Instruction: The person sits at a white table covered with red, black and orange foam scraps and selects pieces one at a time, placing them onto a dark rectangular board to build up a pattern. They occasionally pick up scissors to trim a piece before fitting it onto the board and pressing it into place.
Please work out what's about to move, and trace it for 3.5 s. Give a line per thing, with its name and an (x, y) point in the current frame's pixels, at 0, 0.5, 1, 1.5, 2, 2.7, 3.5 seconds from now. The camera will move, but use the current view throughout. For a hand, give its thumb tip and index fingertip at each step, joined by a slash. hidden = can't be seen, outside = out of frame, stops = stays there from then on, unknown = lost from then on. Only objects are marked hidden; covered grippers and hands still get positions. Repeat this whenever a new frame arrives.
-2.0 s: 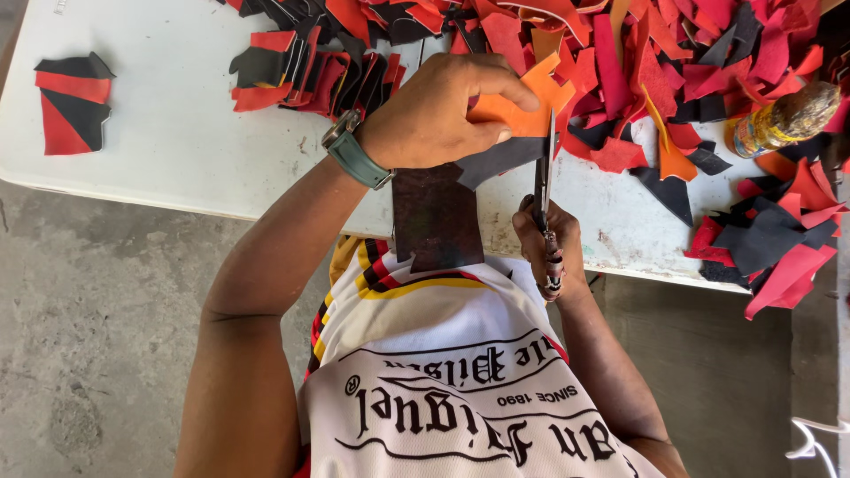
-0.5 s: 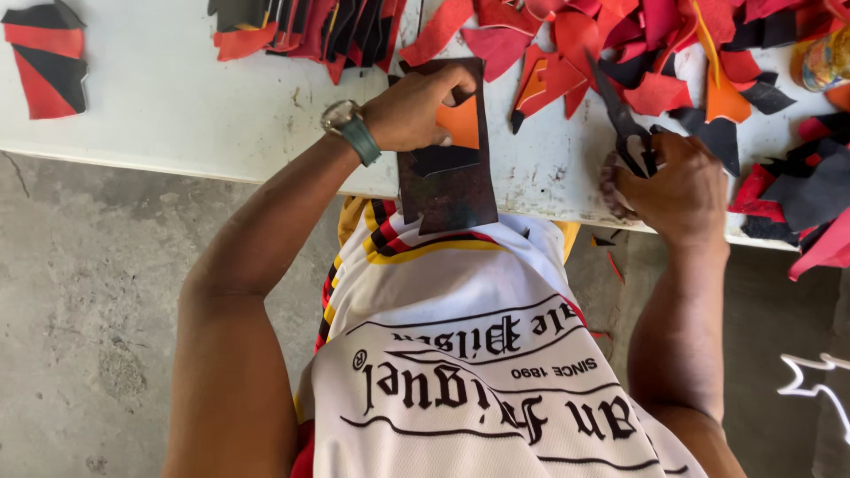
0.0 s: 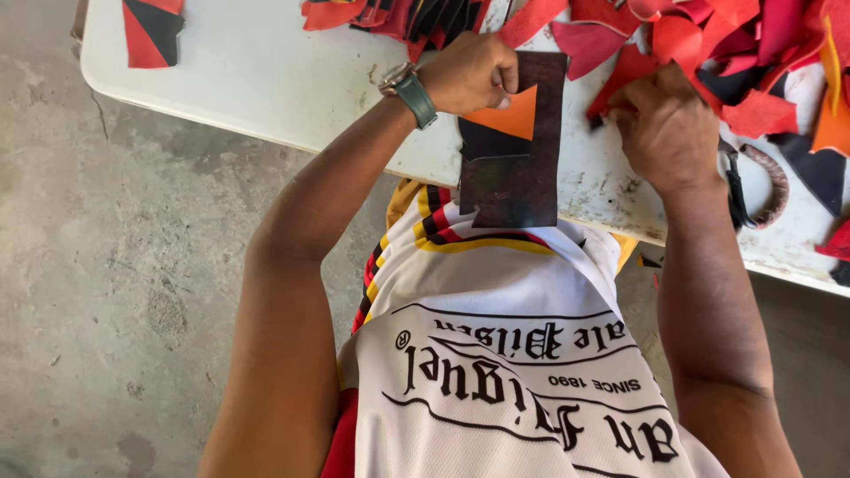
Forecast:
red triangular scrap: (622, 77) (622, 77) (610, 91) (562, 132) (545, 133) (632, 164) (632, 164)
crimson rounded triangular scrap: (584, 45) (584, 45) (584, 45) (584, 45) (584, 45) (584, 45) (595, 24)
left hand: (507, 101)/(507, 87) (495, 110)/(496, 94) (493, 113)/(479, 76) (493, 111)/(477, 79) (493, 116)/(486, 91) (495, 118)/(486, 88) (499, 119)/(489, 90)
right hand: (613, 112)/(617, 104) (669, 186)/(669, 176) (642, 96)/(603, 71) (576, 122)/(584, 102) (547, 125)/(567, 109) (665, 72)/(690, 54) (582, 58)/(594, 45)

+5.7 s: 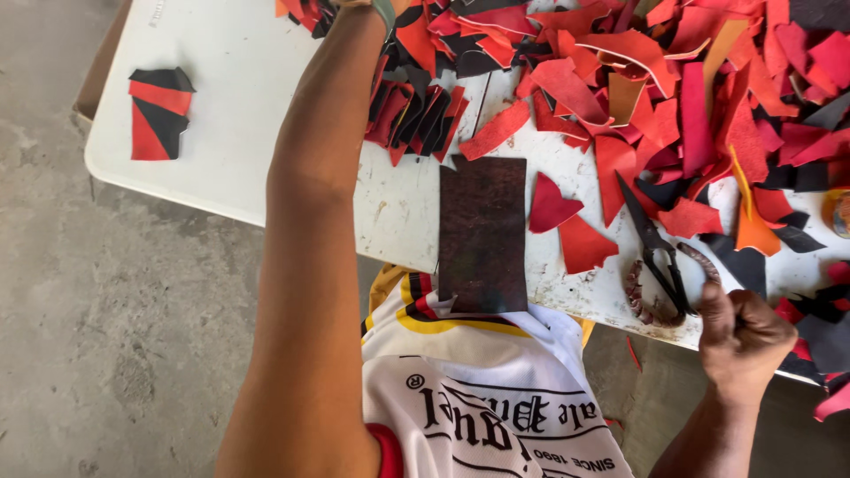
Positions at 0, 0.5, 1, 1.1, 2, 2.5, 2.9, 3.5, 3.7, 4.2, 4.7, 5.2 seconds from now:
black scissors with wrapped handles: (653, 244) (659, 248) (653, 271) (647, 268) (635, 257) (638, 258) (642, 267) (619, 336) (595, 343) (590, 340) (592, 327) (589, 331)
red and black patchwork piece: hidden hidden hidden (492, 167) (472, 234) (478, 235) (480, 239) (517, 271) (527, 287) (528, 295) (541, 294) (536, 311)
right hand: (708, 287)/(713, 317) (662, 292)/(685, 272) (653, 316)/(685, 279) (656, 323)/(687, 286) (630, 297)/(659, 280) (647, 299)/(677, 281) (645, 308)/(677, 280) (592, 332)/(599, 326) (564, 331)/(582, 324) (559, 325)/(581, 327) (567, 317)/(581, 335) (562, 318)/(575, 327)

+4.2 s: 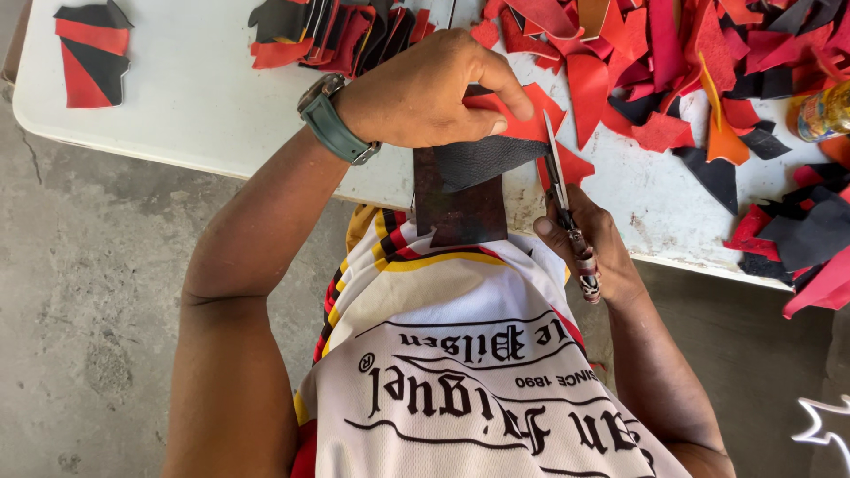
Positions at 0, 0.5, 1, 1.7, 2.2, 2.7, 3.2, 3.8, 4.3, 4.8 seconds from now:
black scissors with wrapped handles: (564, 215) (563, 212) (562, 216) (613, 164) (635, 165) stops
red triangular scrap: (572, 167) (572, 167) (572, 167) (572, 167) (572, 167) (572, 167) (570, 155) (591, 147) (519, 147) (510, 145)
red and black patchwork piece: (498, 139) (510, 141) (508, 168) (438, 163) (440, 161) (451, 158) stops
left hand: (498, 129)/(520, 114) (504, 128)/(529, 114) (515, 159)/(535, 151) (447, 145)/(454, 134) (453, 145)/(454, 134) (447, 120)/(440, 105) (400, 106)/(396, 105) (401, 111)/(394, 107) (432, 165)/(419, 116) (433, 156)/(421, 119)
right hand: (535, 224)/(557, 226) (542, 222)/(557, 238) (538, 223)/(551, 230) (589, 184)/(608, 162) (533, 165)/(544, 158) (629, 292)/(630, 260) (569, 180)/(599, 148) (608, 159)/(617, 138) (510, 129)/(507, 117) (512, 108)/(517, 100)

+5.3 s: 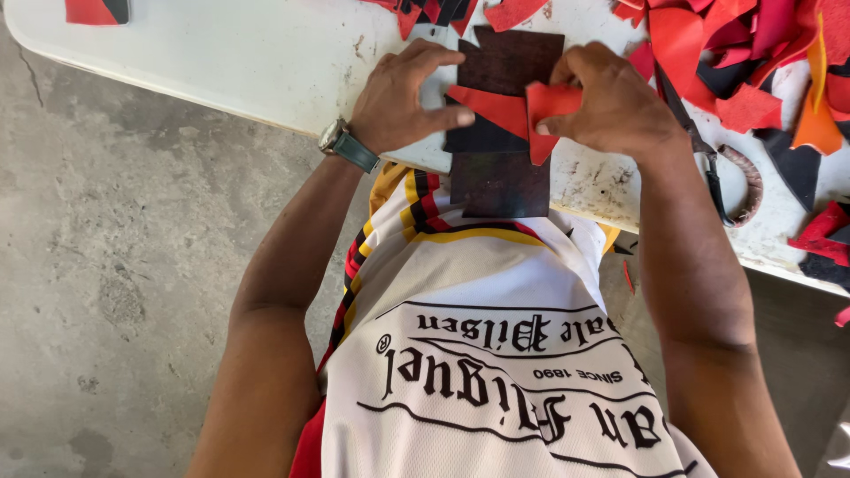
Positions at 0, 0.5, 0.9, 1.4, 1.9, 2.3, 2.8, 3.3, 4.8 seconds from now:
red triangular scrap: (547, 117) (555, 120) (552, 120) (610, 59) stops
small orange scrap: (817, 129) (817, 129) (817, 129) (817, 129) (817, 129) (817, 129) (817, 129) hidden (604, 120)
left hand: (469, 119)/(460, 60) (467, 145)/(464, 78) (467, 143)/(465, 78) (468, 143)/(466, 78) (467, 145)/(466, 78) (467, 146)/(467, 81) (466, 149)/(466, 88) (466, 153)/(465, 91) (460, 166)/(456, 86)
right hand: (549, 126)/(565, 84) (583, 117)/(592, 114) (579, 109)/(589, 105) (818, 52)/(818, 34) (801, 75)/(805, 57) outside (784, 154)/(828, 165) (830, 118)/outside (643, 141)/(650, 136)

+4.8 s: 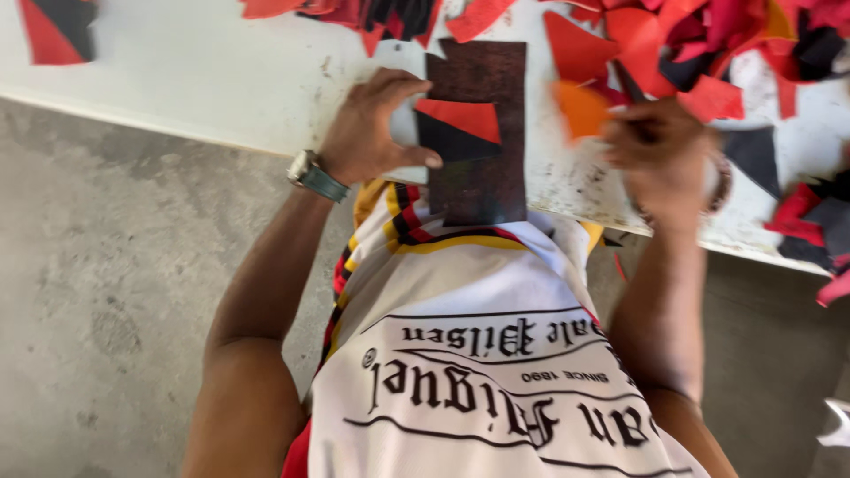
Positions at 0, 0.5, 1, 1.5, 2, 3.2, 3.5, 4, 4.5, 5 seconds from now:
crimson rounded triangular scrap: (599, 91) (599, 91) (599, 91) (599, 91) (625, 115) (677, 99) (680, 107) stops
small orange scrap: (580, 109) (757, 146) (772, 134) (821, 145) stops
large red scrap: hidden hidden hidden hidden hidden hidden hidden outside outside (731, 78)
left hand: (439, 167)/(427, 86) (416, 170)/(414, 100) (424, 167)/(422, 102) (409, 118)/(400, 86) (408, 118)/(400, 90) (409, 122)/(401, 95) (415, 119)/(407, 90) (574, 41)/outside (769, 5)/outside outside
right hand: (621, 128)/(628, 122) (750, 193)/(758, 190) (782, 175)/(791, 169) (664, 128)/(679, 113) (647, 101)/(637, 101) (649, 135)/(654, 127) (641, 138)/(671, 114) (772, 47)/(803, 8) (805, 63)/(805, 47) (719, 114)/(726, 93)

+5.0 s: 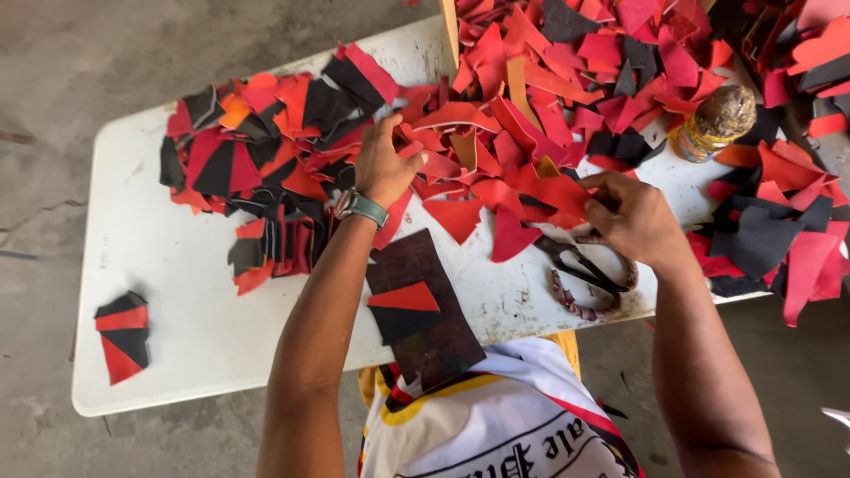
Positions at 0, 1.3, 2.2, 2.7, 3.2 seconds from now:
black angular scrap: hidden (495, 146) (497, 263) (487, 276) (488, 280)
large red scrap: (558, 197) (587, 216) stops
left hand: (421, 149)/(400, 115) (474, 154)/(462, 146) (470, 315)/(452, 275) (472, 319)/(459, 289) (477, 322)/(469, 300)
right hand: (594, 204)/(591, 187) (603, 222)/(623, 194) (512, 257)/(516, 243) (500, 271)/(500, 245) (503, 275)/(505, 250)

